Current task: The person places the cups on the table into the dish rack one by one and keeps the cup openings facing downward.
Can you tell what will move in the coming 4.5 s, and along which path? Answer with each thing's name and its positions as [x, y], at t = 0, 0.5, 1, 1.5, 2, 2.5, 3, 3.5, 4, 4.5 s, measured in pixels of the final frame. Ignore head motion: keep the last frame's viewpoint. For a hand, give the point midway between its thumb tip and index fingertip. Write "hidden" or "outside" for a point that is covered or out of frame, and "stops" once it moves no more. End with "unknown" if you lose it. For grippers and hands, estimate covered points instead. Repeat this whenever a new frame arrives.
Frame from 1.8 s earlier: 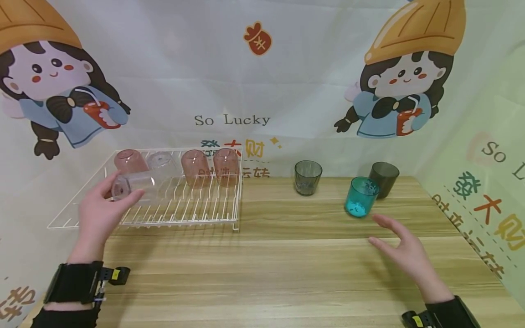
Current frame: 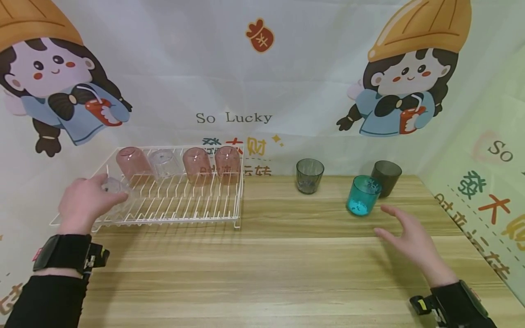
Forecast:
left hand: [122, 183] [122, 187] [123, 187] [124, 187] [121, 185] [120, 187] [119, 182] [121, 177] [128, 177] [141, 177]
right hand: [363, 214] [361, 210] [360, 209] [360, 209] [358, 206] [358, 200] [357, 197] [355, 195] [352, 192] [350, 191]

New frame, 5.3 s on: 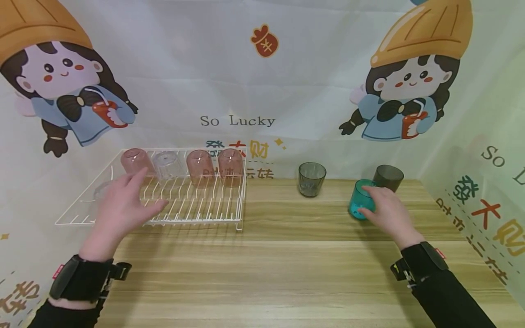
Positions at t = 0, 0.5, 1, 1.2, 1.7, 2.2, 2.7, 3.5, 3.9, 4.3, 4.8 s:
teal plastic cup: [363, 200] [363, 200] [364, 199] [364, 199] [366, 200] [365, 198] [357, 197] [332, 195] [327, 193] [321, 193] [314, 191]
left hand: [159, 183] [167, 186] [176, 191] [181, 193] [190, 193] [204, 193] [218, 193] [241, 193] [247, 193] [252, 193] [261, 193]
right hand: [347, 196] [347, 196] [349, 196] [350, 196] [354, 196] [356, 196] [350, 196] [328, 197] [325, 198] [322, 199] [318, 198]

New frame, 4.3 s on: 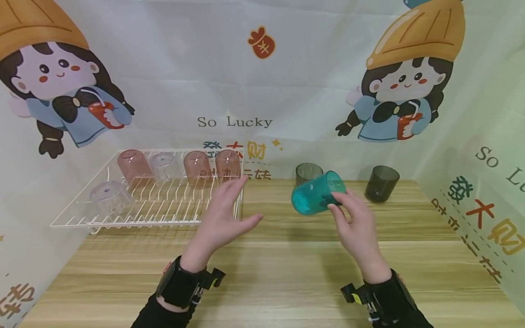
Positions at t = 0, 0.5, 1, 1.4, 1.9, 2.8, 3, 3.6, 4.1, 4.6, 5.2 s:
teal plastic cup: [317, 193] [311, 191] [303, 193] [299, 192] [296, 193] [290, 193] [288, 193] [282, 192] [273, 191] [262, 194] [252, 197]
left hand: [250, 194] [258, 194] [267, 195] [272, 193] [275, 192] [270, 191] [268, 191] [262, 191] [254, 190] [243, 191] [235, 194]
right hand: [319, 199] [315, 198] [311, 197] [310, 196] [307, 197] [311, 199] [313, 199] [319, 200] [319, 202] [319, 204] [324, 206]

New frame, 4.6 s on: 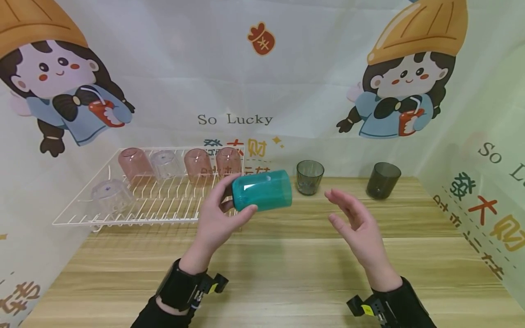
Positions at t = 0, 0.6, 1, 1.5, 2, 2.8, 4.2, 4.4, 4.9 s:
teal plastic cup: [262, 191] [253, 195] [246, 198] [240, 199] [226, 199] [204, 198] [168, 193] [165, 192] [159, 189]
left hand: [244, 189] [236, 192] [230, 195] [224, 195] [211, 194] [191, 193] [162, 186] [159, 185] [153, 181]
right hand: [320, 201] [325, 203] [327, 205] [330, 208] [336, 211] [343, 213] [348, 217] stops

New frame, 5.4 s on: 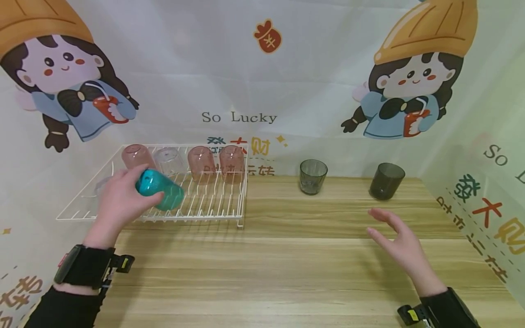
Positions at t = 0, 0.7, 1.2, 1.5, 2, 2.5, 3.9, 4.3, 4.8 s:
left hand: [158, 179] [159, 179] [159, 179] [160, 180] [162, 183] [163, 183] [176, 182] [182, 186] [192, 192]
right hand: [355, 215] [360, 207] [367, 198] [372, 193] [372, 191] [372, 188] [371, 183] [372, 181] [372, 178]

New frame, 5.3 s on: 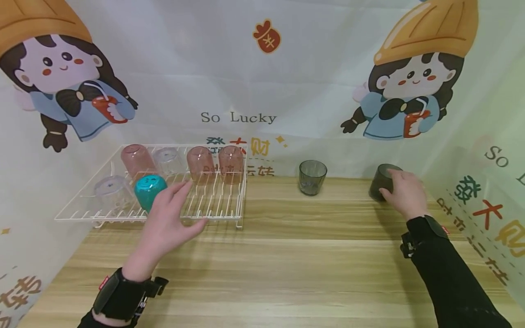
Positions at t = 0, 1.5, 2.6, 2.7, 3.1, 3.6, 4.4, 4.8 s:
dark gray plastic cup: [384, 182] [385, 183] [363, 186] [360, 186] [347, 187] [333, 186] [313, 186] [308, 185]
left hand: [198, 198] [216, 202] [233, 201] [235, 201] [242, 200] [250, 198] [259, 196] [263, 195]
right hand: [370, 178] [371, 182] [355, 188] [352, 189] [343, 189] [330, 190] [315, 191] [312, 192]

